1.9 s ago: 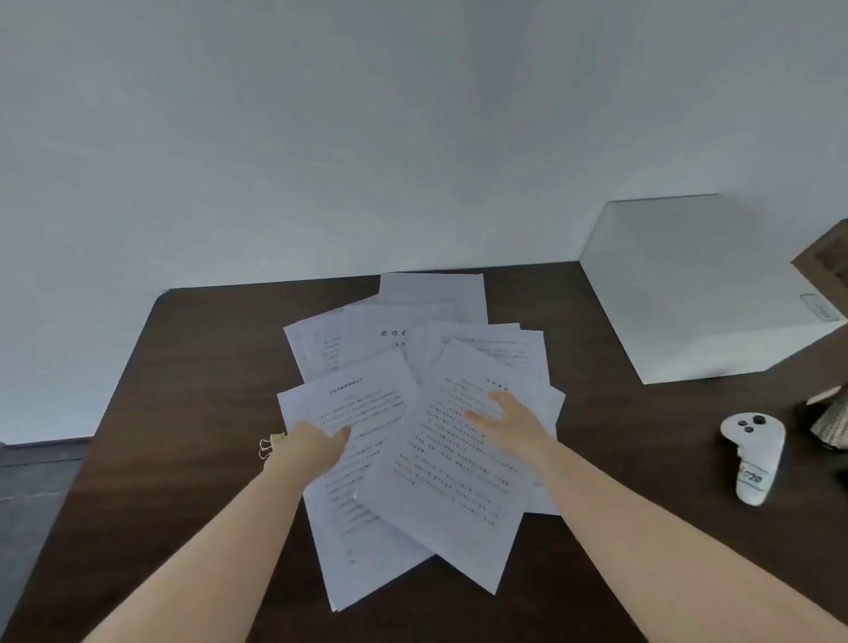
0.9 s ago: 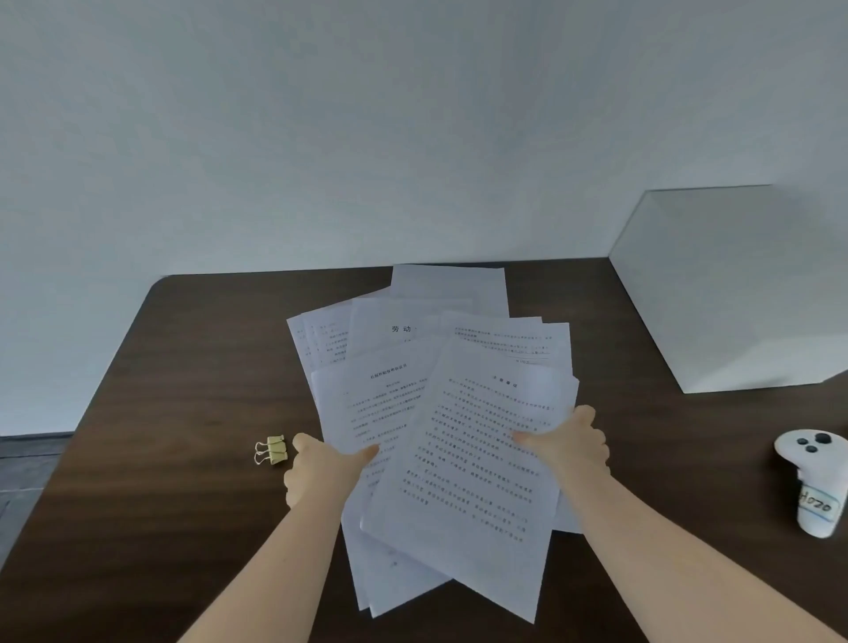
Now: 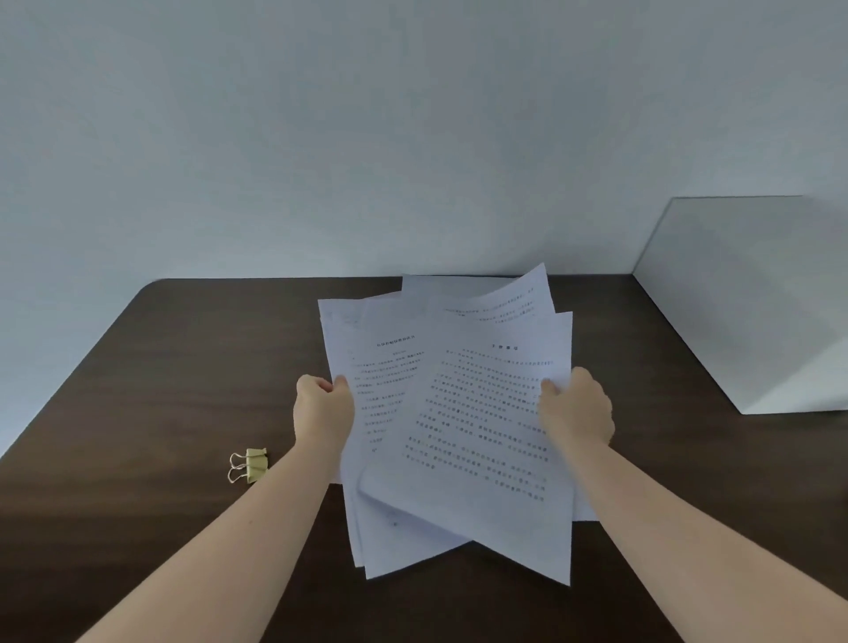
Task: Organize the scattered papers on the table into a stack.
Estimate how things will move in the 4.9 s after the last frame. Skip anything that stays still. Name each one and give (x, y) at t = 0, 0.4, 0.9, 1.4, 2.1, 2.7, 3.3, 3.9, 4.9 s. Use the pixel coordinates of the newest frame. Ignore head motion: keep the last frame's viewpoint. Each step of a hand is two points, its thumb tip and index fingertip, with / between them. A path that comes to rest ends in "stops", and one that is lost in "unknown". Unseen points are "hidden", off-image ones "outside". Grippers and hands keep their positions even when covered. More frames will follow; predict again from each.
stack of printed white papers: (453, 418) (455, 413) (465, 419) (457, 410) (448, 412) (448, 409) (468, 359) (492, 280) (505, 326)
left hand: (337, 374)/(330, 387) (398, 369)/(367, 396) (365, 379)/(365, 387) (423, 393)/(387, 374) (407, 395)/(377, 379) (406, 392)/(383, 377) (409, 375)/(404, 350) (411, 324)/(403, 302) (429, 341)/(429, 316)
right hand: (552, 377)/(563, 383) (521, 366)/(541, 359) (548, 375)/(554, 379) (504, 375)/(510, 365) (483, 383)/(492, 365) (494, 377)/(515, 354) (525, 350)/(517, 325) (524, 327)/(532, 283) (555, 319)/(564, 284)

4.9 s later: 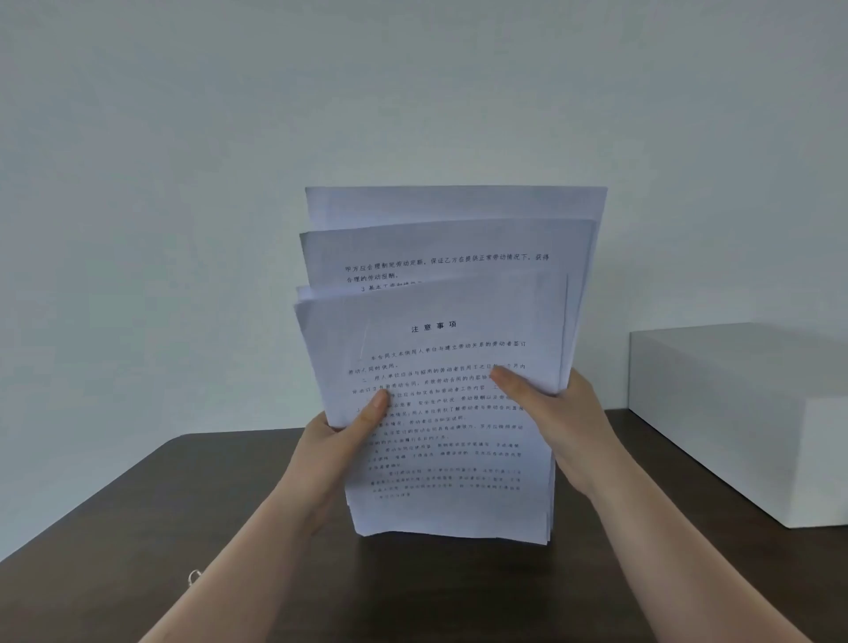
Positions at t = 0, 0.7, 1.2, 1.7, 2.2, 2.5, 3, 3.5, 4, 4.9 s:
stack of printed white papers: (448, 378) (450, 382) (449, 395) (452, 377) (445, 408) (447, 417) (452, 416) (457, 429) (457, 403) (440, 420)
left hand: (387, 399)/(396, 396) (379, 358)/(381, 367) (372, 318)/(365, 328) (323, 207)/(332, 276) (334, 245)/(315, 286) (330, 264)/(336, 264) (358, 288)/(377, 343) (340, 319)/(329, 374) (338, 305)/(319, 360) (327, 322)/(312, 373)
right hand: (491, 373)/(496, 348) (494, 354)/(503, 334) (506, 328)/(550, 291) (514, 326)/(531, 305) (494, 364)/(498, 339) (487, 375)/(481, 359) (505, 352)/(493, 343) (510, 360)/(492, 355) (505, 423)/(493, 393) (488, 382)/(520, 341)

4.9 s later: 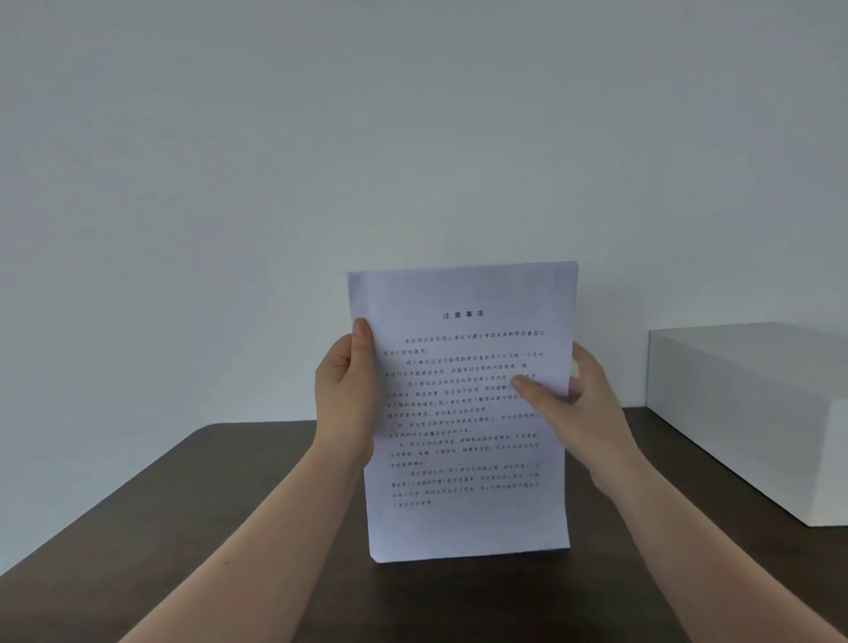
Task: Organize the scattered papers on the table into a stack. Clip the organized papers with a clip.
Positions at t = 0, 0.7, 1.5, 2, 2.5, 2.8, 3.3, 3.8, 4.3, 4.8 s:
stack of printed white papers: (466, 414) (465, 426) (464, 428) (466, 429) (468, 430) (468, 431) (473, 433) (471, 433) stops
yellow binder clip: (238, 567) (238, 567) (238, 567) (243, 569) (294, 461) (304, 351) (334, 329) (331, 322) (343, 314) (352, 302)
left hand: (359, 318)/(345, 367) (355, 322)/(364, 377) (270, 493)/(247, 516) (253, 534)/(229, 558) (291, 442)/(289, 453) (292, 341)/(309, 338) (319, 332)/(330, 322) (321, 321)/(327, 312) (330, 318)/(335, 306) (341, 307)/(351, 299)
right hand: (513, 378)/(542, 339) (417, 285)/(435, 263) (407, 273)/(414, 290) (405, 274)/(412, 290) (413, 274)/(418, 290) (415, 273)/(421, 292) (426, 276)/(442, 301) (424, 269)/(431, 288) (418, 272)/(430, 293) (410, 273)/(401, 279)

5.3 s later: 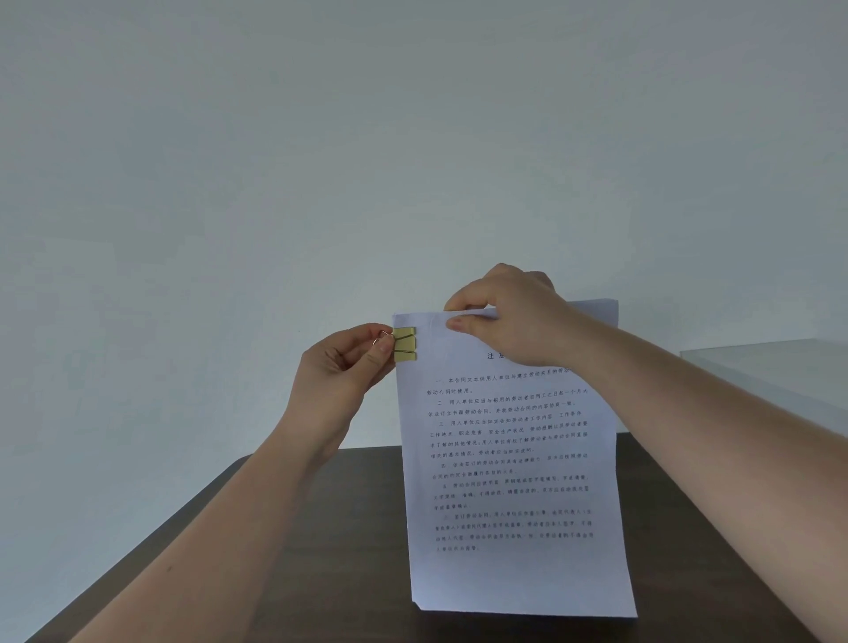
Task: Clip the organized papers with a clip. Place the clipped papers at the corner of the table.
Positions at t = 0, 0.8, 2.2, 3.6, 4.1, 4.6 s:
stack of printed white papers: (510, 459) (504, 467) (487, 467) (486, 464) (477, 446) (492, 449)
yellow binder clip: (405, 343) (409, 339) (393, 338) (390, 343) (371, 335) (390, 339)
left hand: (384, 343)/(398, 334) (402, 342)/(409, 329) (340, 320)/(395, 328) (403, 363)/(416, 366) (386, 358)/(403, 358) (426, 422)/(440, 429)
right hand: (448, 311)/(440, 316) (414, 317)/(413, 314) (399, 323)/(403, 316) (413, 335)/(421, 317) (516, 391)/(522, 372) (536, 401)/(531, 393)

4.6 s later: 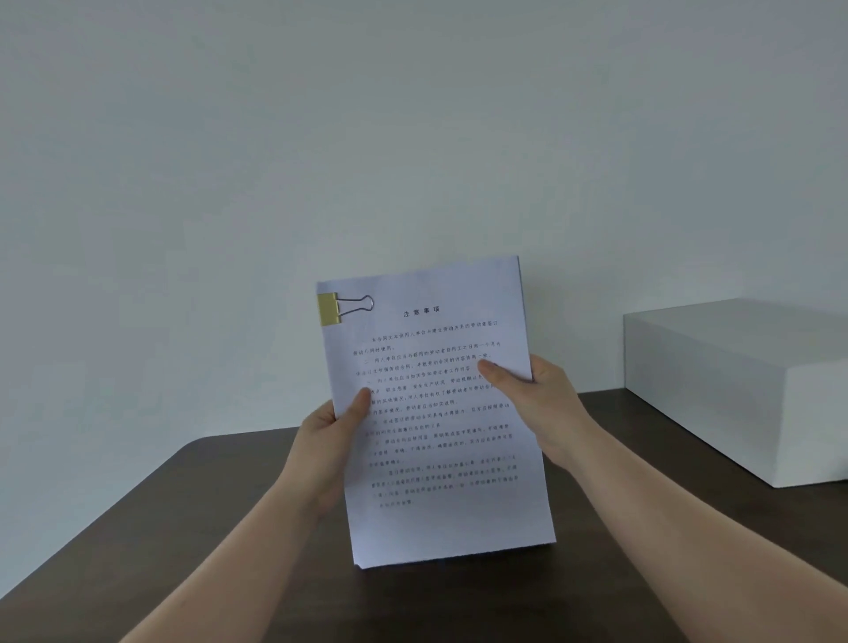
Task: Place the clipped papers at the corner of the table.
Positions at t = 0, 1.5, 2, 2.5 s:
stack of printed white papers: (437, 414) (606, 454) (613, 448) (614, 446)
yellow binder clip: (329, 308) (536, 402) stops
left hand: (369, 391)/(387, 398) (530, 432)/(536, 446) (544, 440)/(553, 448) (547, 440)/(557, 447)
right hand: (479, 365)/(477, 358) (696, 451)/(684, 433) (688, 434)/(684, 442) (651, 440)/(647, 439)

